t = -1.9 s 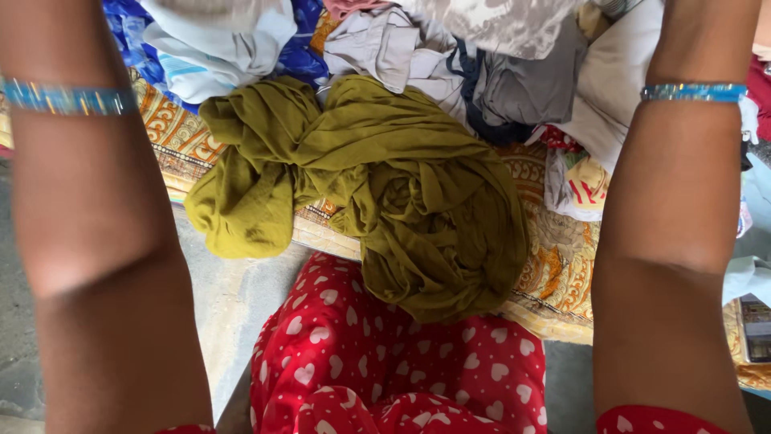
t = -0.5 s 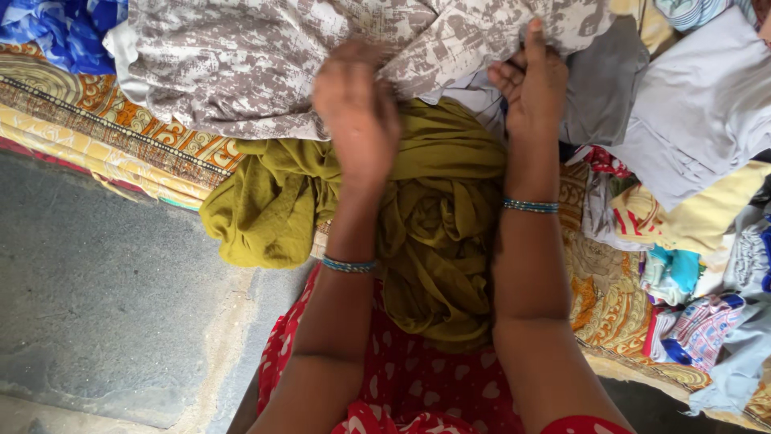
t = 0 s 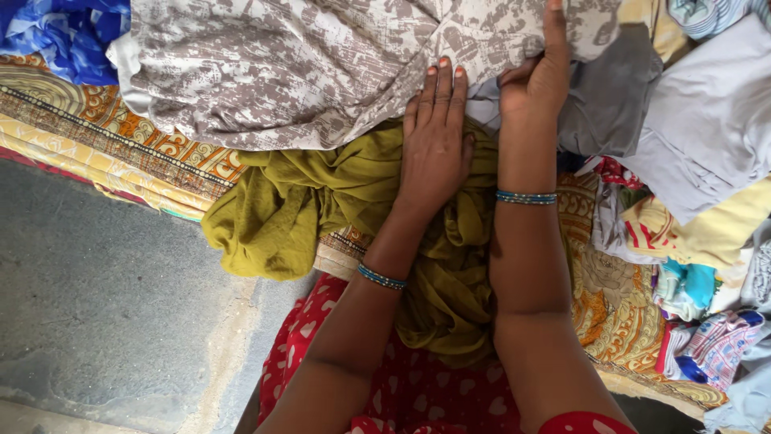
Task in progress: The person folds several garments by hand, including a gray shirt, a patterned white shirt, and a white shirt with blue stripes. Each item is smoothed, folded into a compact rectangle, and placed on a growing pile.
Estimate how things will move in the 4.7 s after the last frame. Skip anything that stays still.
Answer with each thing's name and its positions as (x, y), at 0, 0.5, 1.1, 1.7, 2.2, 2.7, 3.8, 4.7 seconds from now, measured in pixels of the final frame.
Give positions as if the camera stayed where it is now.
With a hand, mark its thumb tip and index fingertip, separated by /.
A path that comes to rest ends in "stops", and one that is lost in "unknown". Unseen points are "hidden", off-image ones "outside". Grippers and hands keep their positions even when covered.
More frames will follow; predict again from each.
gray and white patterned shirt: (349, 63) (296, 72) (299, 71) (353, 65) (406, 81) (406, 80) (410, 77) (412, 77)
left hand: (467, 132)/(457, 68) (470, 144)/(464, 107) (441, 98)/(404, 60) (478, 121)/(401, 53) (409, 107)/(442, 86) (384, 115)/(415, 81) (392, 103)/(358, 65) (325, 101)/(372, 66)
right hand: (555, 16)/(557, 11) (423, 92)/(404, 59) (457, 31)/(460, 34) (546, 28)/(535, 23) (484, 46)/outside (371, 81)/(373, 28) (445, 84)/(442, 50) (410, 127)/(410, 89)

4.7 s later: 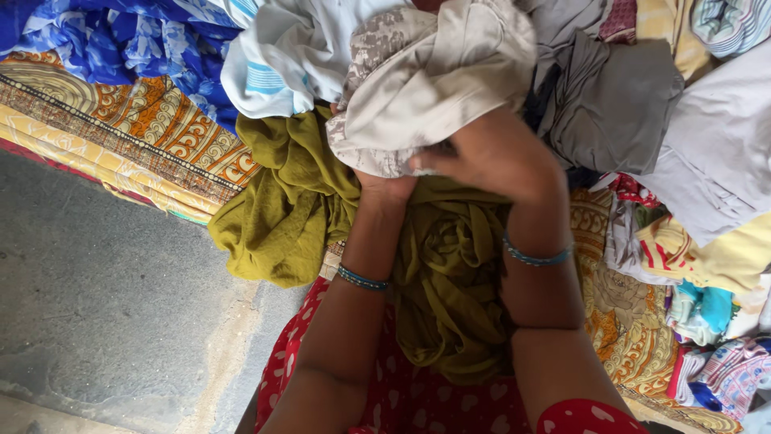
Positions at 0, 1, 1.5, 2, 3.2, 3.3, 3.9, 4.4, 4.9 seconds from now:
gray and white patterned shirt: (428, 87) (427, 91) (420, 83) (489, 80) (620, 82) stops
white cloth with blue stripes: (295, 58) (295, 58) (295, 58) (295, 58) (295, 58) (295, 58) (321, 52) (365, 47) (372, 56)
left hand: (339, 108)/(388, 75) (339, 109)/(385, 82) (368, 130)/(375, 94) (394, 128)/(410, 109) (367, 90)/(371, 77) (367, 90)/(371, 77) (329, 87)/(290, 76) (356, 102)/(357, 69) (450, 139)/(452, 119)
right hand: (424, 137)/(425, 99) (412, 70)/(425, 12) (475, 56)/outside (549, 57)/(573, 21) (439, 80)/(433, 67) (463, 74)/(459, 60) (433, 61)/(431, 35) (536, 11)/(532, 3) (441, 88)/(430, 80)

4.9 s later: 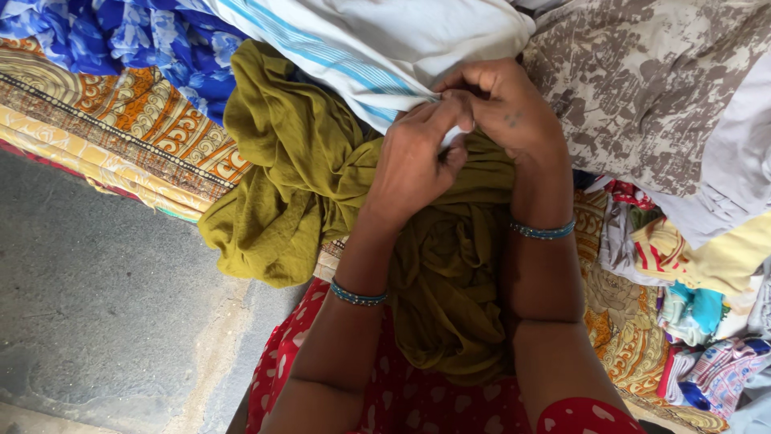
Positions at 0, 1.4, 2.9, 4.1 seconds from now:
white cloth with blue stripes: (385, 54) (387, 66) (381, 91) (429, 99)
left hand: (454, 140)/(458, 120) (361, 87)/(354, 70) (280, 85)/(261, 74) (368, 79)/(383, 73)
right hand: (446, 89)/(435, 80) (440, 91)/(423, 101) (447, 63)/(453, 24) (555, 36)/(551, 23)

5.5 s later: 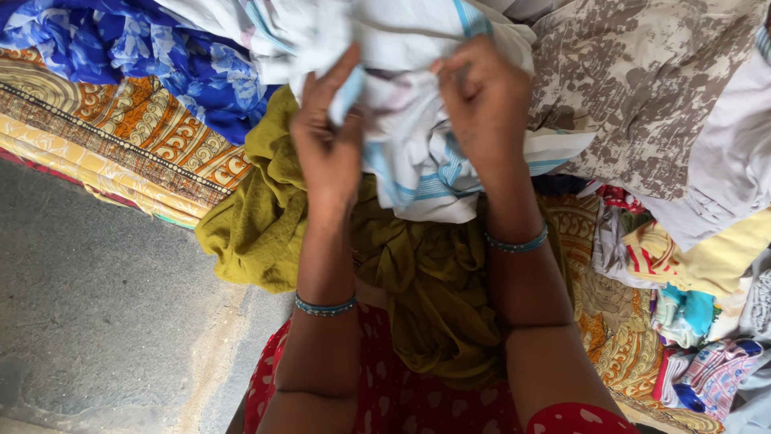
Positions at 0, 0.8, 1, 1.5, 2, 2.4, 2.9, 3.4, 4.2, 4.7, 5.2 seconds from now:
white cloth with blue stripes: (404, 96) (400, 90) (398, 90) (399, 95) (398, 90) (395, 96) (388, 93) (392, 94) (390, 93) (394, 97) (387, 98)
left hand: (363, 117)/(366, 68) (398, 103)/(403, 102) (428, 124)/(428, 122) (325, 92)/(285, 82) (380, 98)/(335, 76) (365, 105)/(338, 87) (368, 101)/(317, 74) (314, 91)/(316, 89) (330, 90)/(318, 90) (339, 89)/(326, 87) (315, 93)/(301, 88)
right hand: (458, 63)/(461, 61) (424, 137)/(418, 135) (435, 70)/(430, 67) (519, 36)/(509, 38) (412, 134)/(403, 137) (471, 85)/(456, 90) (378, 104)/(388, 57) (394, 86)/(411, 63) (388, 94)/(400, 84) (491, 35)/(490, 37) (444, 58)/(463, 7)

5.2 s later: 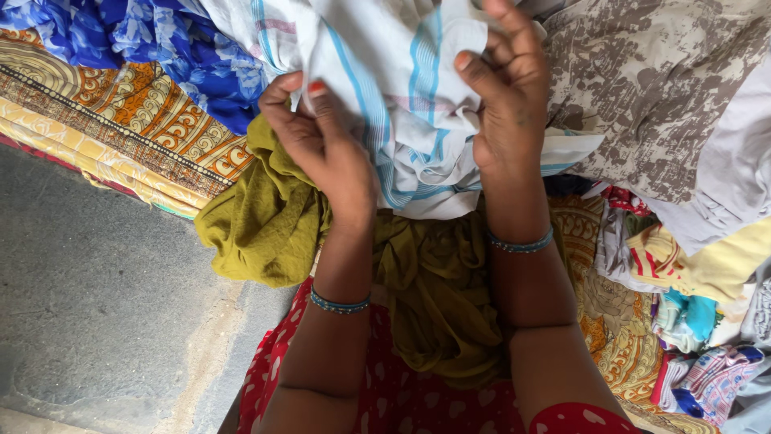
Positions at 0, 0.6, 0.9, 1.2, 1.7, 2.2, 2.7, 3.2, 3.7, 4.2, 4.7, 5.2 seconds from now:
white cloth with blue stripes: (398, 94) (402, 96) (402, 98) (403, 99) (403, 95) (401, 91) (401, 88) (400, 85) (400, 85) (413, 92) (409, 89) (411, 80)
left hand: (325, 88)/(311, 82) (361, 77)/(368, 107) (365, 80)/(358, 69) (348, 81)/(350, 87) (371, 86)/(371, 81) (371, 84)/(373, 79) (373, 82)/(383, 68) (381, 94)/(372, 59) (391, 111)/(385, 61) (279, 75)/(277, 53) (310, 78)/(304, 74) (307, 80)/(302, 81)
right hand: (458, 55)/(479, 4) (423, 72)/(443, 30) (413, 77)/(420, 51) (431, 64)/(434, 54) (396, 81)/(392, 53) (398, 85)/(383, 53) (402, 87)/(386, 54) (395, 104)/(397, 96) (399, 123)/(390, 97) (490, 57)/(499, 54) (432, 120)/(430, 107) (385, 196)/(378, 150)

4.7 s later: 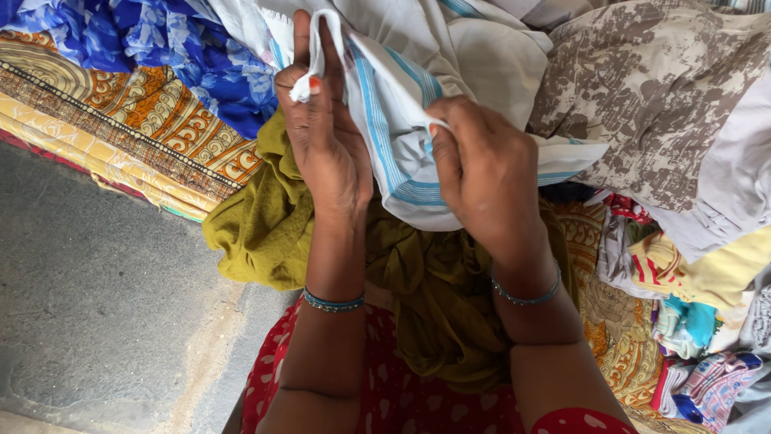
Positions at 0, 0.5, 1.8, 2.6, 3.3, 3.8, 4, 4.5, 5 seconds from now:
white cloth with blue stripes: (416, 96) (417, 87) (420, 84) (421, 83) (419, 85) (424, 83) (427, 83) stops
left hand: (319, 84)/(314, 80) (317, 86)/(311, 87) (278, 89)/(272, 87) (271, 91)/(265, 85) (268, 89)/(261, 85) (265, 90)/(257, 85) (262, 93)/(256, 87) outside (417, 78)/(422, 59)
right hand: (437, 127)/(436, 114) (390, 200)/(383, 155) (429, 90)/(450, 67) (474, 63)/(465, 59) (460, 119)/(464, 104) (491, 89)/(498, 85) (495, 88)/(507, 82) (486, 80)/(490, 74) (476, 83)/(478, 69)

